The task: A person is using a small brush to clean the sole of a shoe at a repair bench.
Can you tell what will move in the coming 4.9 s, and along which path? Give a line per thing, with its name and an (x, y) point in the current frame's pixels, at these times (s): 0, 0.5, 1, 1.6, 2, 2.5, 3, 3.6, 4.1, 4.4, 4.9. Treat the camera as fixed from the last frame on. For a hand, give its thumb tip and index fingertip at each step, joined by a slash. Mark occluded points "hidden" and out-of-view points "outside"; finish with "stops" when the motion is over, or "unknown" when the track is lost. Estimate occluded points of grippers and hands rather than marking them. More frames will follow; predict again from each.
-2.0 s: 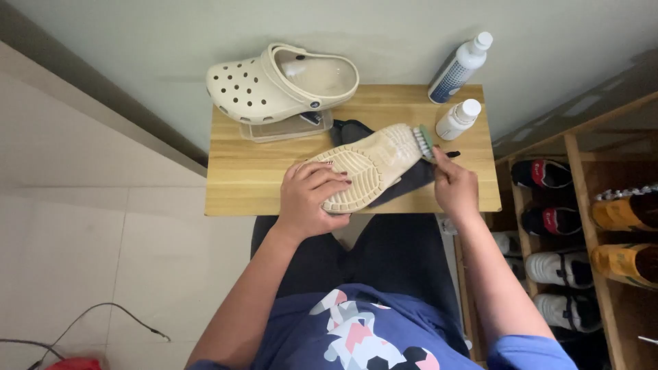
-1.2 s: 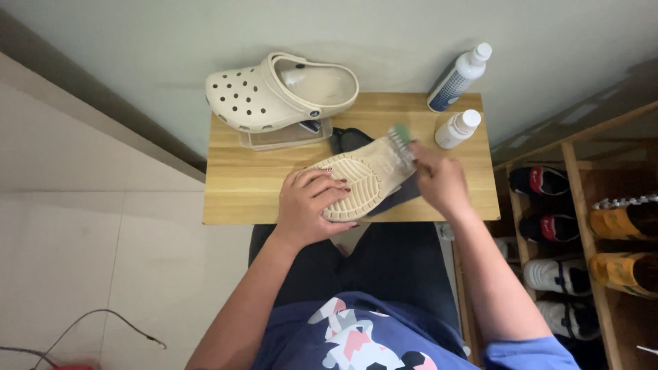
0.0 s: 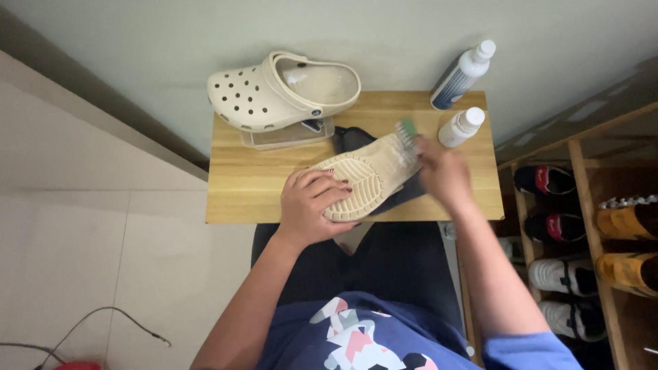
green scrub brush: (411, 137) (405, 141) (375, 159) (405, 165) (421, 162) (426, 170) (404, 186) (419, 189) (422, 185) (428, 173) (393, 188)
right hand: (421, 164)/(411, 144) (420, 162)/(407, 145) (397, 189)/(384, 175) (424, 194)/(407, 173) (432, 194)/(422, 175) (435, 197)/(428, 179) (422, 216)/(412, 205) (427, 215)/(419, 202) (432, 214)/(424, 201) (433, 201)/(428, 186) (401, 220)/(394, 202)

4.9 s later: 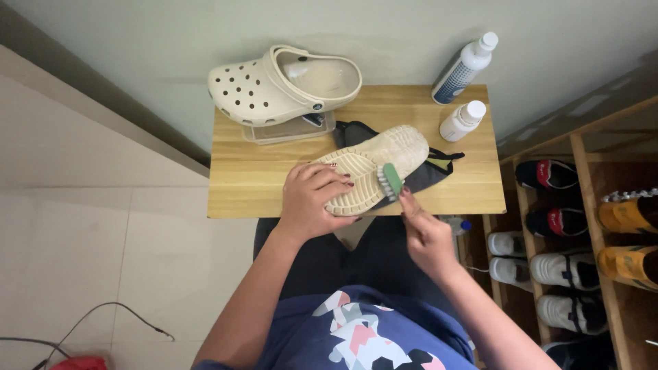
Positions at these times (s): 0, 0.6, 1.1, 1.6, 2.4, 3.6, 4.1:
cream clog with ribbed sole: (368, 171) (367, 172) (371, 176) (381, 179) stops
green scrub brush: (394, 183) (392, 177) (407, 160) (415, 161) (389, 182) (406, 165) (389, 178)
left hand: (356, 214)/(352, 190) (359, 218)/(322, 152) (360, 225)/(326, 158) (377, 230)/(346, 167) (377, 231)/(339, 162) stops
right hand: (402, 214)/(395, 197) (403, 207)/(397, 190) (420, 189)/(408, 169) (430, 188)/(421, 169) (413, 210)/(395, 195) (429, 194)/(412, 174) (411, 202)/(395, 187)

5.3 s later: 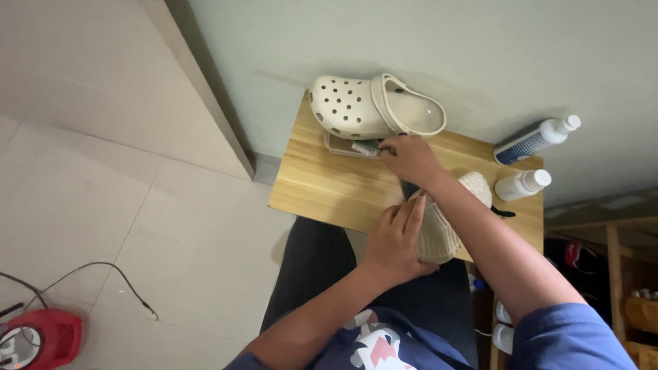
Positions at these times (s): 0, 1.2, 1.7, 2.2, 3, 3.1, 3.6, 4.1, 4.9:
cream clog with ribbed sole: (444, 224) (450, 216) (450, 218) (451, 215) (456, 214) (457, 214) (459, 218) stops
green scrub brush: (370, 149) (396, 151) (400, 156) (450, 181) (461, 219) (467, 217) (484, 215) (471, 215) (460, 208)
left hand: (435, 264)/(425, 193) (446, 258)/(417, 222) (445, 258)/(420, 225) (436, 259)/(419, 219) (441, 259)/(421, 221) (440, 259)/(420, 221) (438, 265)/(426, 231) (437, 269)/(430, 240) (437, 272)/(435, 241)
right hand: (383, 152)/(379, 150) (419, 158)/(423, 162) (419, 161)/(417, 165) (480, 204)/(470, 187) (464, 253)/(459, 236) (471, 252)/(465, 236) (493, 238)/(492, 218) (487, 228)/(480, 224) (479, 225)/(476, 226)

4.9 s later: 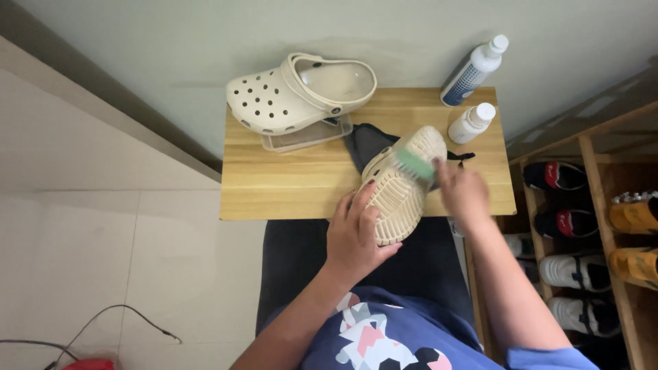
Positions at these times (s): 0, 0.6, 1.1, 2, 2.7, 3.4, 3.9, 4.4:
cream clog with ribbed sole: (402, 186) (405, 187) (405, 186) (399, 179) (398, 176) (396, 174) (397, 176) (399, 182)
green scrub brush: (417, 165) (416, 170) (421, 173) (412, 197) (429, 188) (421, 196) (410, 203) (425, 194)
left hand: (396, 241)/(377, 214) (393, 242)/(378, 215) (392, 240)/(375, 210) (395, 229)/(364, 195) (395, 227)/(361, 191) (395, 227)/(356, 163) (389, 232)/(359, 164) (377, 242)/(362, 170)
right hand: (438, 178)/(438, 178) (433, 167)/(434, 180) (436, 174)/(436, 180) (443, 213)/(434, 195) (450, 206)/(446, 186) (447, 203)/(444, 191) (430, 197)/(434, 216) (445, 205)/(440, 187)

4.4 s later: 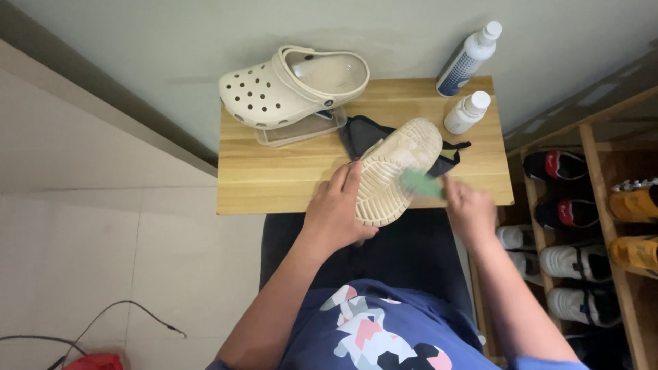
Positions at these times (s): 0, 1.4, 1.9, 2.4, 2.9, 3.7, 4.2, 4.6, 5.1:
green scrub brush: (425, 185) (415, 171) (431, 169) (415, 173) (405, 184) (423, 168) (433, 160) (429, 147) (436, 149)
left hand: (375, 233)/(359, 161) (374, 222)/(353, 153) stops
right hand: (446, 196)/(440, 177) (434, 169)/(438, 182) (449, 170)/(452, 185) (434, 172)/(439, 188) (425, 182)/(427, 200) (440, 170)/(441, 187) (449, 163)/(450, 179) (444, 150)/(449, 166) (454, 151)/(454, 168)

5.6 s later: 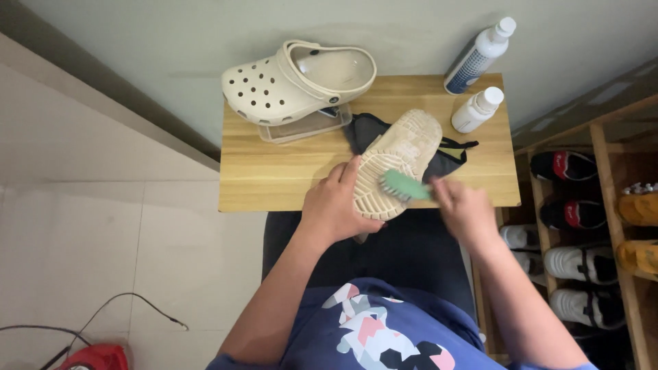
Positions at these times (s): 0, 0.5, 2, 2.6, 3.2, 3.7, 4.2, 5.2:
cream clog with ribbed sole: (396, 165) (402, 173) (400, 172) (402, 173) (405, 177) (401, 172) (398, 168) (398, 166)
green scrub brush: (409, 186) (404, 176) (421, 178) (424, 167) (436, 144) (431, 159) (426, 160) (445, 158)
left hand: (381, 228)/(358, 156) (389, 241)/(366, 181) (393, 234)/(365, 179) (391, 240)/(366, 180) (386, 248)/(373, 185) (386, 241)/(363, 174) (392, 232)/(362, 161) (397, 219)/(352, 159)
right hand: (431, 182)/(434, 191) (424, 175)/(427, 189) (443, 187)/(445, 184) (443, 176)/(447, 181) (454, 145)/(455, 162) (447, 161)/(448, 173) (443, 165)/(441, 175) (454, 181)/(458, 170)

